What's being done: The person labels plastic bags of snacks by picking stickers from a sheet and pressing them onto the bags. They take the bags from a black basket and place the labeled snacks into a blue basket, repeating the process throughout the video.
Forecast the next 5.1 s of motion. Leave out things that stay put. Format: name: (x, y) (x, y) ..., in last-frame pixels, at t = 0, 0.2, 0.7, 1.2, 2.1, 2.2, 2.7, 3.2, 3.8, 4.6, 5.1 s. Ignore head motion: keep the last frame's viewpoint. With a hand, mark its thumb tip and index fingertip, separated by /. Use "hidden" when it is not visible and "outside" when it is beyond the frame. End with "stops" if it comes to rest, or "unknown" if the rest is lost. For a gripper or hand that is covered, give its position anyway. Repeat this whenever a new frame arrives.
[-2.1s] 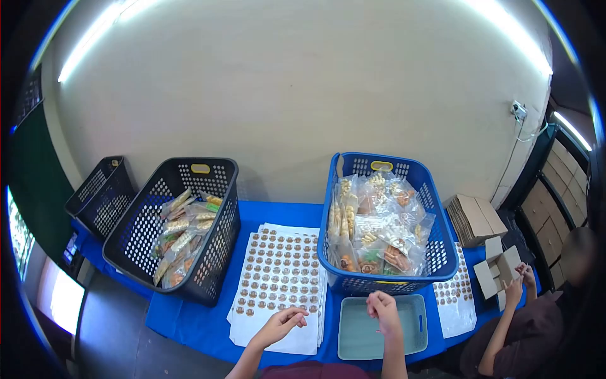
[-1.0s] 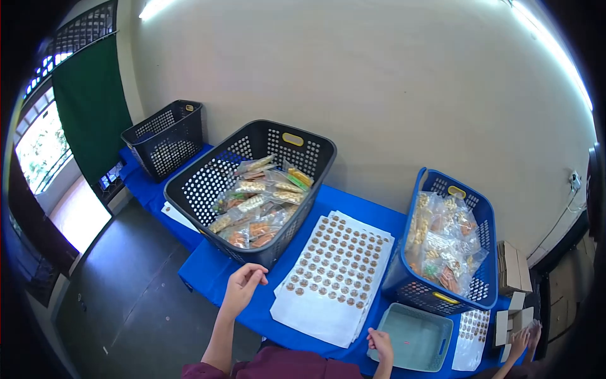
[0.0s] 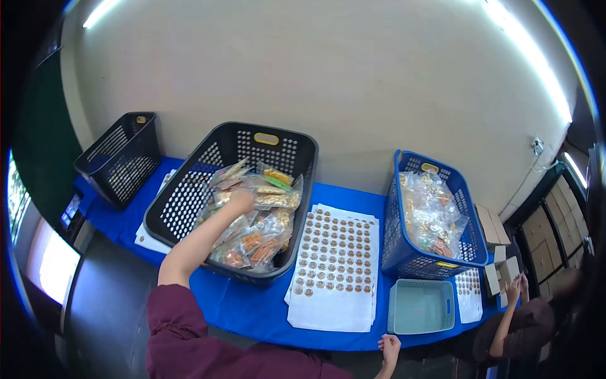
clear bag of orange snack balls: (252, 240) (252, 240) (252, 240) (264, 242) (289, 213) (324, 283) (391, 310) (306, 298) (208, 296) (289, 233) (357, 243)
left hand: (252, 207)/(249, 201) (256, 247)/(259, 237) (261, 246)/(256, 230) (257, 251)/(259, 239) (306, 226)/(303, 207) (328, 283)/(330, 263) (300, 312)/(303, 309) (307, 316)/(307, 315) (202, 309)/(206, 305) (246, 262)/(240, 243) (277, 257)/(273, 243)
right hand: (386, 334)/(382, 338) (380, 344)/(378, 346) (351, 335)/(352, 335) (344, 338)/(346, 338) (330, 327)/(329, 323) (326, 327)/(321, 318) (361, 320)/(363, 315) (294, 334)/(298, 326) (311, 297)/(316, 293) (311, 299)/(312, 293) (313, 307)/(311, 295)

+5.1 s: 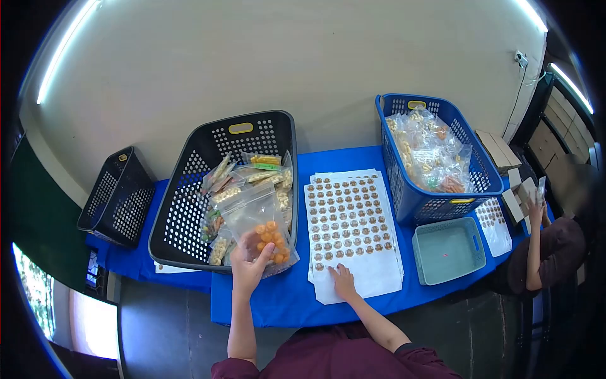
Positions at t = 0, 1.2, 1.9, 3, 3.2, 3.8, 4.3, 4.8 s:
clear bag of orange snack balls: (259, 228) (337, 268) (345, 271) (337, 267) (341, 268) (337, 271) stops
round brown logo sticker: (330, 268) (341, 275) (342, 278) (337, 272) (342, 274) (336, 278) stops
left hand: (272, 245)/(264, 231) (333, 279)/(346, 274) (336, 275)/(349, 277) (340, 279)/(346, 269) (334, 275)/(344, 268) (324, 274)/(339, 275) (332, 285)/(341, 278) (338, 287)/(343, 279)
right hand: (338, 279)/(331, 268) (350, 273)/(353, 260) (352, 277)/(359, 266) (360, 269)/(373, 259) (353, 276)/(356, 269) (347, 281)/(350, 278) (343, 283)/(356, 271) (346, 280)/(365, 260)

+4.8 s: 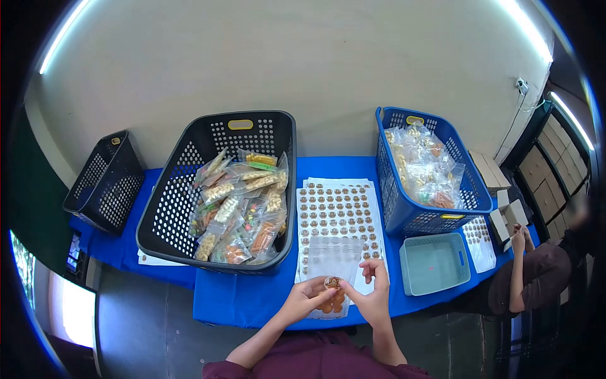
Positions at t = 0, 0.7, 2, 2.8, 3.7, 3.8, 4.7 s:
clear bag of orange snack balls: (333, 278) (343, 266) (450, 249) (448, 257) (454, 262) (451, 262) (452, 258)
round brown logo sticker: (332, 283) (345, 273) (450, 252) (449, 258) hidden hidden (453, 260)
left hand: (333, 291)/(338, 284) (346, 280)/(349, 272) (445, 251)/(444, 250) (448, 264)/(442, 258) (453, 263)/(450, 260) (447, 261)/(444, 263) (445, 259)/(444, 260)
right hand: (343, 284)/(362, 265) (361, 266)/(364, 251) (457, 251)/(452, 248) (455, 259)/(450, 258) (456, 259)/(454, 264) (457, 260)/(454, 263) (458, 264)/(453, 256)

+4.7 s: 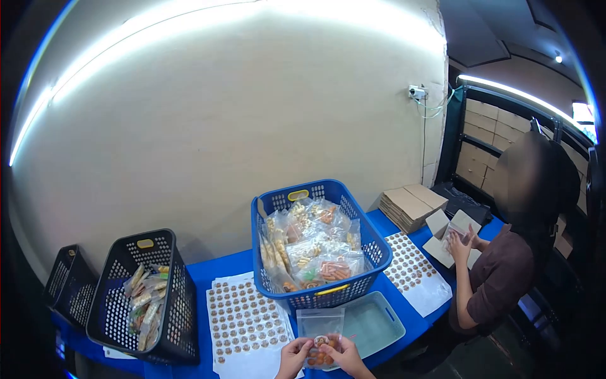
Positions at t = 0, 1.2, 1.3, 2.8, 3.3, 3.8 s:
clear bag of orange snack balls: (320, 339) (302, 352) (302, 353) hidden hidden (282, 359)
left hand: (308, 343)/(312, 342) (291, 343)/(294, 343) (293, 344)/(293, 344) (301, 345)/(306, 347) (296, 350)/(302, 351) (282, 344)/(285, 344)
right hand: (323, 346)/(323, 337) (308, 351)/(311, 345) (305, 351)/(307, 346) (288, 369)/(283, 363) (282, 373)/(278, 369) (285, 356)/(289, 355)

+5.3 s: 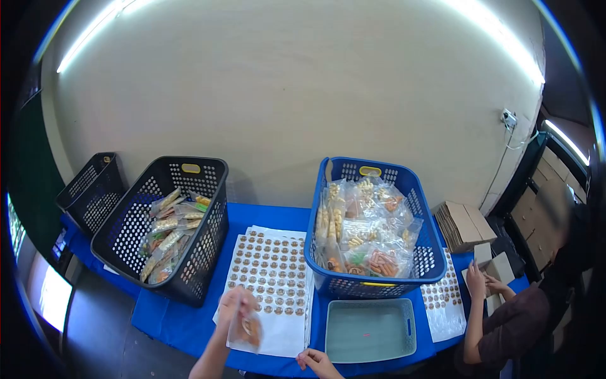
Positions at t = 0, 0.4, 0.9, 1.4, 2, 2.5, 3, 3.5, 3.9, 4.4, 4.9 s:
clear bag of orange snack balls: (245, 327) (304, 338) (334, 335) (335, 319) (286, 307) (361, 245) stops
clear bag of orange snack sticks: (163, 272) (163, 272) (163, 272) (163, 272) (163, 272) (163, 272) (163, 272) (163, 272) (163, 272) (173, 258) (172, 239)
round brown logo sticker: hidden (315, 337) (346, 331) (348, 322) hidden hidden hidden hidden hidden hidden hidden
left hand: (239, 291)/(245, 303) (312, 304)/(333, 304) (347, 348)/(338, 361) (354, 349)/(346, 356) (313, 343)/(314, 339) (246, 328)/(248, 327) (149, 266)/(152, 265) (155, 238)/(158, 236) (165, 284)/(174, 281) (170, 291)/(178, 291) (177, 269)/(182, 255)
right hand: (299, 356)/(296, 361) (335, 350)/(324, 355) (360, 347)/(354, 352) (363, 342)/(357, 342) (333, 325)/(330, 322) (363, 269)/(379, 254) (324, 254)/(326, 247) (323, 249)/(327, 252) (326, 248)/(330, 255) stops

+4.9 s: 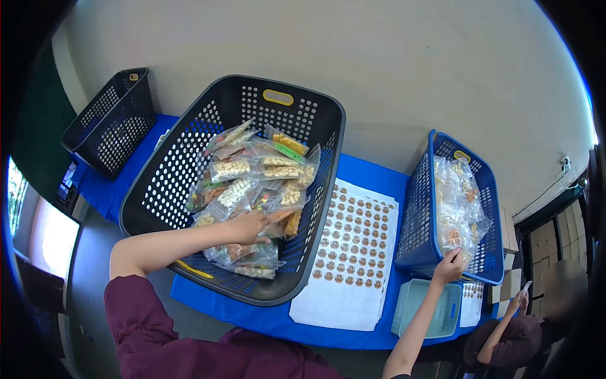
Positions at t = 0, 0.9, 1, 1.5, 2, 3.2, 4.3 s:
clear bag of orange snack sticks: (281, 214) (438, 347) (433, 332) (437, 318) (372, 336) (323, 337) (318, 330)
left hand: (267, 246)/(268, 221) (366, 335)/(376, 334) (363, 327)/(371, 327) (394, 343)/(408, 324) (321, 317)/(317, 298) (281, 319)/(266, 294) (273, 316)/(258, 289)
right hand: (458, 248)/(454, 251) (454, 256)/(453, 257) (456, 264)/(457, 264) (412, 326)/(409, 315) (336, 306)/(339, 295) (306, 296)/(307, 277) (305, 301)/(297, 287)

